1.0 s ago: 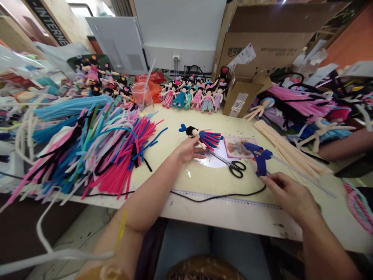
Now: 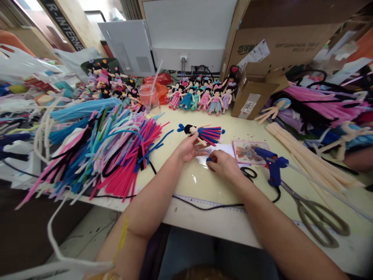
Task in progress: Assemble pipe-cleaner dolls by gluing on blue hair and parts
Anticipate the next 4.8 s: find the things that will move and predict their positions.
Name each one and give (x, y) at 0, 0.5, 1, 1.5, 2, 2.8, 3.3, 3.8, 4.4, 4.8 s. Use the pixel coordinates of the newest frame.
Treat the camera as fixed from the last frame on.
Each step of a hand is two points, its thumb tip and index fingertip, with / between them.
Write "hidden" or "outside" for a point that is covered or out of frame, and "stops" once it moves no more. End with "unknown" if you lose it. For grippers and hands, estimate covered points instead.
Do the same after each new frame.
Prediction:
pipe-cleaner doll with blue and pink striped skirt and blue bow: (203, 133) (196, 125) (198, 128) (210, 139) (201, 131) (207, 132) stops
small blue pipe-cleaner doll shoe: (209, 160) (230, 145) (242, 142) (241, 142) (234, 145) stops
left hand: (198, 132)/(205, 136) (189, 124)/(195, 130) (192, 127)/(198, 132) (206, 135)/(208, 139) (195, 127)/(198, 133) (204, 130)/(206, 133) (206, 131)/(208, 134) stops
right hand: (210, 162)/(210, 161) (228, 151)/(227, 145) (239, 145)/(238, 139) (238, 146)/(241, 140) (231, 148)/(233, 143) (230, 149)/(231, 144) (230, 149)/(232, 145) (232, 150)/(232, 146) (232, 150)/(231, 145) (234, 149)/(231, 142)

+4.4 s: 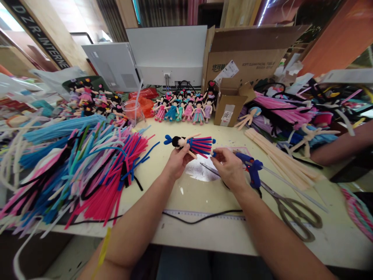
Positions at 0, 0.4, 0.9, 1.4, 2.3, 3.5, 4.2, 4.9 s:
right hand: (213, 158)/(212, 153) (215, 156)/(212, 150) (214, 158)/(212, 152) (215, 157)/(214, 154) (212, 157)/(213, 152) (212, 157)/(213, 151) (215, 156)/(212, 155) (215, 156)/(216, 146)

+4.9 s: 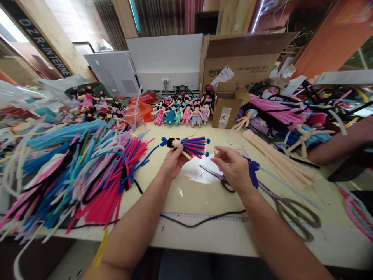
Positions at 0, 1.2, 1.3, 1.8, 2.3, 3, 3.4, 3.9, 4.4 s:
pipe-cleaner doll with blue and pink striped skirt and blue bow: (187, 145) (192, 152) (192, 152) (191, 152) (191, 152) (190, 151) (192, 152) (184, 147) (181, 147)
small blue pipe-cleaner doll shoe: (207, 154) (209, 168) (208, 169) (206, 169) (206, 170) (204, 168) (205, 170) (198, 160) (191, 164)
left hand: (184, 144)/(188, 146) (187, 149)/(192, 150) (187, 149)/(192, 150) (186, 148)/(190, 150) (186, 149)/(190, 150) (184, 148)/(189, 150) (185, 149)/(189, 150) (180, 145)/(182, 144) (178, 146)/(176, 142)
right hand: (212, 158)/(213, 149) (215, 159)/(213, 158) (215, 159)/(213, 159) (211, 160)/(212, 156) (213, 160)/(212, 161) (210, 162)/(211, 154) (214, 159)/(213, 160) (219, 151)/(222, 158) (212, 156)/(212, 156)

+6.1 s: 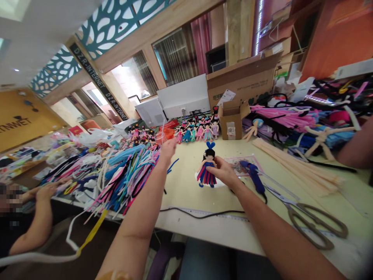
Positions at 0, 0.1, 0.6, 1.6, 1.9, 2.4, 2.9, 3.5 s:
pipe-cleaner doll with blue and pink striped skirt and blue bow: (208, 167) (209, 166) (208, 167) (176, 139) (178, 138) stops
left hand: (176, 138)/(173, 147) (157, 137)/(157, 147) (190, 155)/(191, 155) (176, 136)/(174, 138) (179, 134)/(178, 135) (181, 133)/(180, 133) unknown
right hand: (208, 167)/(207, 163) (208, 166)/(208, 162) (207, 167)/(208, 163) (207, 169)/(207, 165) (207, 171)/(207, 167) (209, 172)/(208, 170) stops

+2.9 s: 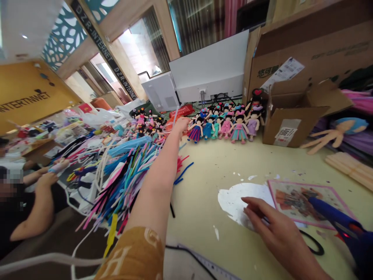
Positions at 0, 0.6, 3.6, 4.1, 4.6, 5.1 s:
right hand: (247, 209)/(242, 201) (250, 218)/(253, 219) (346, 61)/(324, 73) unknown

